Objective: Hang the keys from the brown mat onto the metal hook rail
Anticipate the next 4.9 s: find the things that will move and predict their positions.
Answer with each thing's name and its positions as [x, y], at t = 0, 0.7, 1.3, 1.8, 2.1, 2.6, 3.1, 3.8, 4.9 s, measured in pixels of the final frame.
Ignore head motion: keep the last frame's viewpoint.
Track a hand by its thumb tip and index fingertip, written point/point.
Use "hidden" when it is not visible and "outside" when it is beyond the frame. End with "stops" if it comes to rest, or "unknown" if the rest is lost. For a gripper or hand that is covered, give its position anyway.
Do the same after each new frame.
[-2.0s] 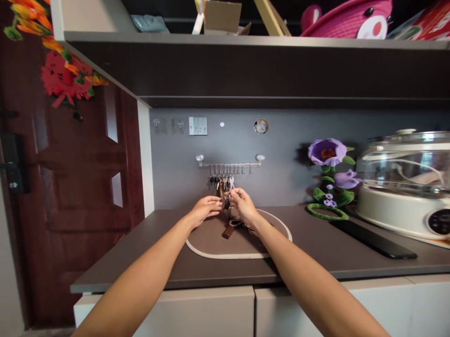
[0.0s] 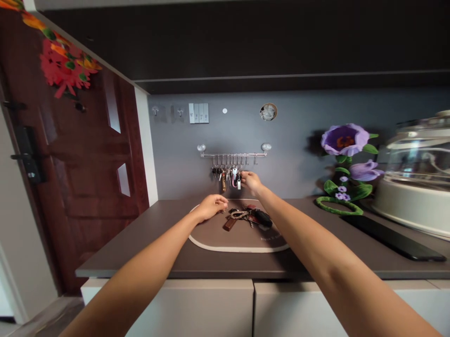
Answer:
keys with brown leather tag: [232, 221] [232, 221] [233, 215] [232, 209] [229, 204] [229, 196] [231, 195] [238, 204] [234, 207]
left hand: [229, 205]/[229, 203] [236, 203]/[235, 205] [233, 224]/[232, 210] [225, 203]/[227, 200] [222, 196]/[226, 192] [219, 188]/[223, 184] [221, 188]/[224, 186] [232, 199]/[232, 195] [232, 200]/[233, 204]
right hand: [241, 173]/[241, 174] [243, 182]/[243, 181] [246, 193]/[244, 192] [243, 195]/[240, 197] [241, 195]/[238, 198] [237, 197]/[236, 194] [237, 197]/[237, 198] [242, 189]/[243, 194] [240, 190]/[240, 194]

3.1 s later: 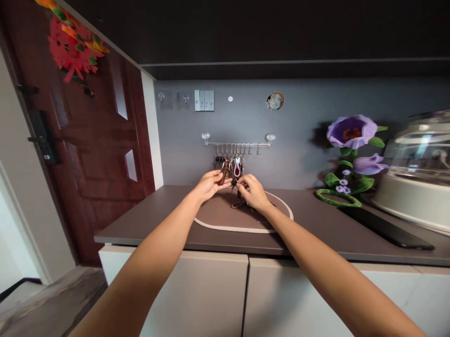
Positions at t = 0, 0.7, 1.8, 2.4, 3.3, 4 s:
keys with brown leather tag: [233, 182] [239, 190] [235, 193] [240, 187] [246, 164] [244, 165]
left hand: [223, 174]/[226, 172] [233, 185]/[233, 182] [233, 187]/[234, 190] [232, 183]/[232, 186] stops
right hand: [239, 184]/[238, 185] [244, 176]/[245, 181] [241, 177]/[241, 181] [246, 172]/[244, 171] [251, 151]/[250, 151] [248, 154]/[248, 154]

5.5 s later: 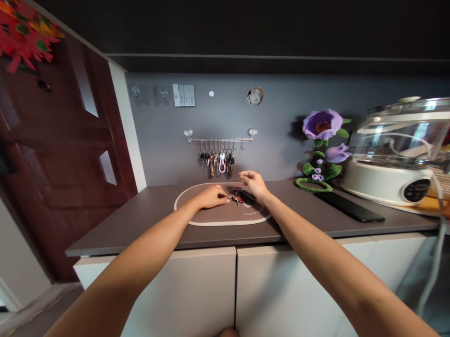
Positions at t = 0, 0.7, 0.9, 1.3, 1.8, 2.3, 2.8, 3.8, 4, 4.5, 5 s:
large key bunch with black car fob and red tag: [243, 197] [240, 196] [239, 196] [233, 192] [223, 187] [226, 187] [233, 183] [244, 164] [242, 160] [237, 158] [237, 160]
left hand: [230, 201]/[229, 202] [222, 186]/[220, 194] [221, 182]/[221, 188] [217, 174]/[222, 177] [209, 168]/[218, 170] [211, 167]/[220, 170] [216, 170]/[220, 172] [224, 185]/[224, 191] stops
right hand: [240, 176]/[239, 174] [239, 177]/[237, 179] [237, 177]/[236, 180] [234, 177]/[233, 179] [230, 178]/[229, 175] [229, 178]/[229, 179] [237, 169]/[236, 173] [246, 149]/[246, 155] [244, 145]/[244, 150] [239, 145]/[237, 149] [239, 148]/[238, 152]

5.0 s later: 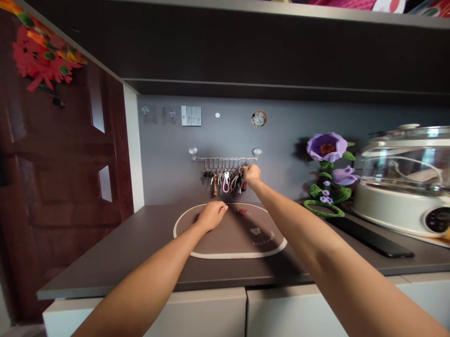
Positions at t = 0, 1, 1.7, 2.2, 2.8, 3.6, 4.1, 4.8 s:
small key set with red tag: [242, 212] [242, 212] [237, 212] [232, 212] [229, 210] [232, 207] [248, 190] [250, 175]
left hand: [227, 207]/[226, 214] [227, 209]/[227, 212] [226, 214]/[227, 211] [225, 213]/[227, 211] [227, 205]/[227, 207] [230, 200]/[229, 200] [228, 207]/[230, 211] [226, 208]/[228, 213]
right hand: [243, 167]/[242, 171] [243, 186]/[241, 186] [236, 212]/[235, 211] [232, 210]/[232, 211] [229, 204]/[228, 205] [234, 200]/[233, 201] [247, 182]/[248, 187] [251, 171]/[251, 169]

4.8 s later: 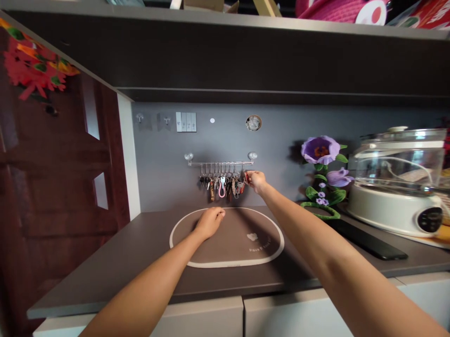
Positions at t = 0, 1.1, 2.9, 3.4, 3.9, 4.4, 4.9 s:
keys with brown leather tag: [231, 188] [231, 188] [229, 185] [228, 173] [220, 209] [215, 230] [215, 230]
large key bunch with black car fob and red tag: [238, 186] [238, 186] [233, 184] [232, 172] [232, 206] [241, 222] [244, 227]
small key set with red tag: [246, 180] [248, 185] [237, 180] [236, 189] [235, 199] [246, 211] [250, 212]
keys with pink loop: [222, 188] [222, 188] [219, 188] [221, 175] [212, 207] [202, 225] [202, 225]
keys with golden-brown charm: [212, 190] [212, 190] [214, 184] [211, 193] [208, 203] hidden hidden
small black-headed keys: [202, 180] [202, 180] [205, 177] [204, 186] [203, 196] [196, 205] [193, 211]
left hand: [223, 213]/[225, 219] [221, 232]/[202, 194] [205, 174]/[214, 176] [206, 163]/[214, 161] [203, 191]/[209, 192] [197, 198]/[198, 202] [196, 213]/[192, 216]
right hand: [247, 175]/[246, 173] [242, 231]/[249, 194] [240, 174]/[234, 176] [232, 162]/[229, 163] [233, 193]/[230, 194] [241, 203]/[240, 204] [246, 200]/[245, 206]

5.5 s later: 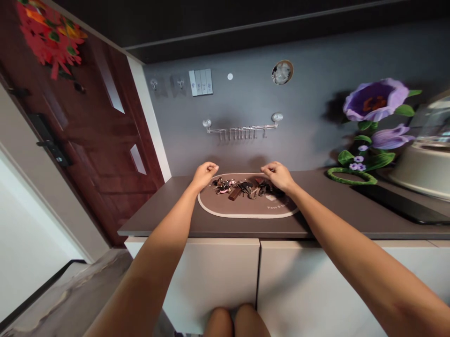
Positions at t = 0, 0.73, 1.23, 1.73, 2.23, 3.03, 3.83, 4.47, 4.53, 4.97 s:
small key set with red tag: [265, 179] [256, 181] stops
small black-headed keys: [215, 183] [215, 183] [215, 183] [215, 183] [215, 181] [213, 181] [215, 169] [216, 169] stops
left hand: [219, 168]/[218, 168] [209, 162]/[208, 181] [203, 153]/[204, 171] [213, 164]/[213, 168] [214, 181]/[217, 178] [211, 180]/[215, 182] [213, 168]/[218, 166] stops
right hand: [263, 168]/[262, 171] [259, 159]/[259, 180] [251, 154]/[253, 174] unknown

